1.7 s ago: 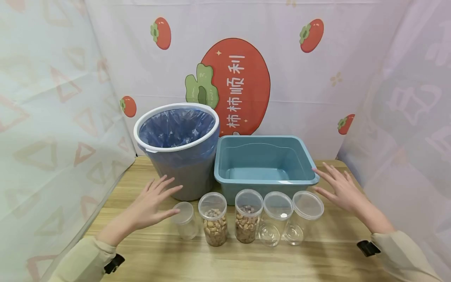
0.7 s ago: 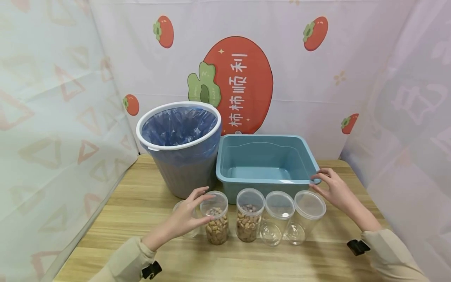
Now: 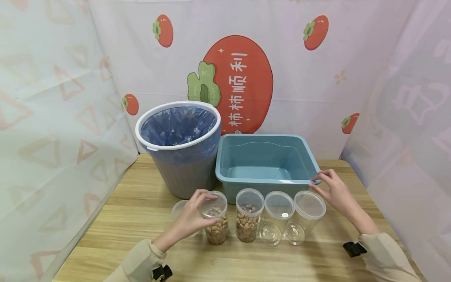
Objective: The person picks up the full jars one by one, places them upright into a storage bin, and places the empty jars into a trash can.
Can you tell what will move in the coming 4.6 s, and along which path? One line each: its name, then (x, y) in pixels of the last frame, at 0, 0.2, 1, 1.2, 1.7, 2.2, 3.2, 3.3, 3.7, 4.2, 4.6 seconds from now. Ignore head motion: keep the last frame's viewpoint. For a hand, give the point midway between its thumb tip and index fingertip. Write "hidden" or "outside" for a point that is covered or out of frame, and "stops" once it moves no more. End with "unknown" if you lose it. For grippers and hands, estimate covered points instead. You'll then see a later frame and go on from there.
clear jar of nuts: (216, 219) (214, 217) (210, 181) (212, 171) (225, 151) (237, 142) (243, 153) (243, 155) (242, 160) (239, 163) (239, 165)
left hand: (218, 211) (217, 206) (212, 164) (214, 151) (229, 126) (243, 120) (250, 136) (250, 139) (248, 145) (245, 154) (244, 157)

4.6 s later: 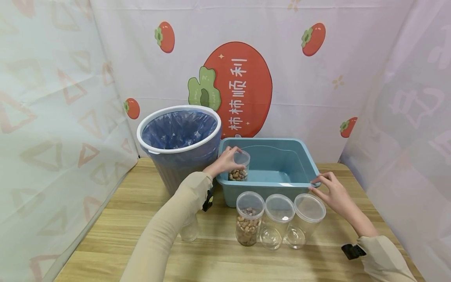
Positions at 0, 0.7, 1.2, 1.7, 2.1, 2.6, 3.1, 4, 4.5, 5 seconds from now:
clear jar of nuts: (249, 220) (249, 220) (249, 220) (249, 220) (249, 220) (249, 220) (249, 220) (248, 219) (248, 217) (244, 211)
left hand: (244, 160) (242, 162) (245, 163) (252, 175) (254, 188) (256, 203) (255, 208) (255, 212) (254, 209) (251, 198)

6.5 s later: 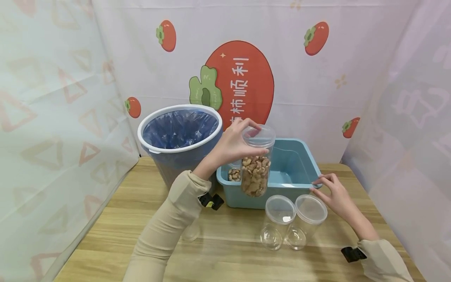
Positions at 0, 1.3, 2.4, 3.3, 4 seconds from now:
clear jar of nuts: (256, 162) (264, 156) (266, 167) (264, 171) (263, 171)
left hand: (264, 140) (272, 138) (274, 159) (271, 169) (265, 165)

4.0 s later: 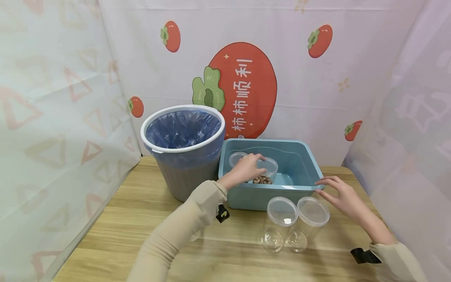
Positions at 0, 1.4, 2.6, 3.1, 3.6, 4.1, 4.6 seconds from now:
tall empty clear jar: (306, 225) (306, 225) (312, 223) (322, 216) (332, 207) (338, 195) (326, 171)
left hand: (267, 166) (170, 148) (163, 152) stops
right hand: (319, 190) (310, 215) (314, 210) (326, 200) (341, 187) (357, 167) (350, 142)

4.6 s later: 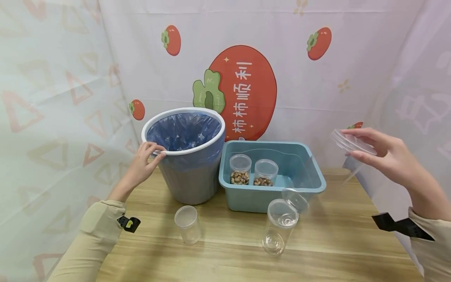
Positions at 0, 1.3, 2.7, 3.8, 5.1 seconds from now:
tall empty clear jar: (326, 172) (244, 114) (204, 126) hidden hidden
right hand: (349, 143) (270, 85) (209, 108) (228, 146) (272, 207)

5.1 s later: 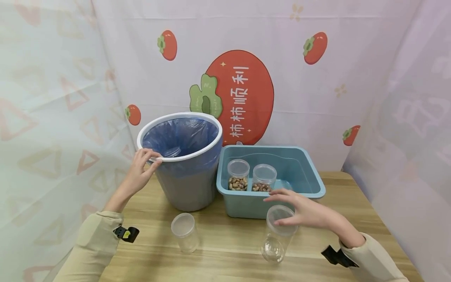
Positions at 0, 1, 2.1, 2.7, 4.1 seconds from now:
tall empty clear jar: (278, 233) (278, 236) (270, 218) (266, 201) (241, 142)
right hand: (270, 214) (274, 226) (276, 204) (286, 184) (275, 127)

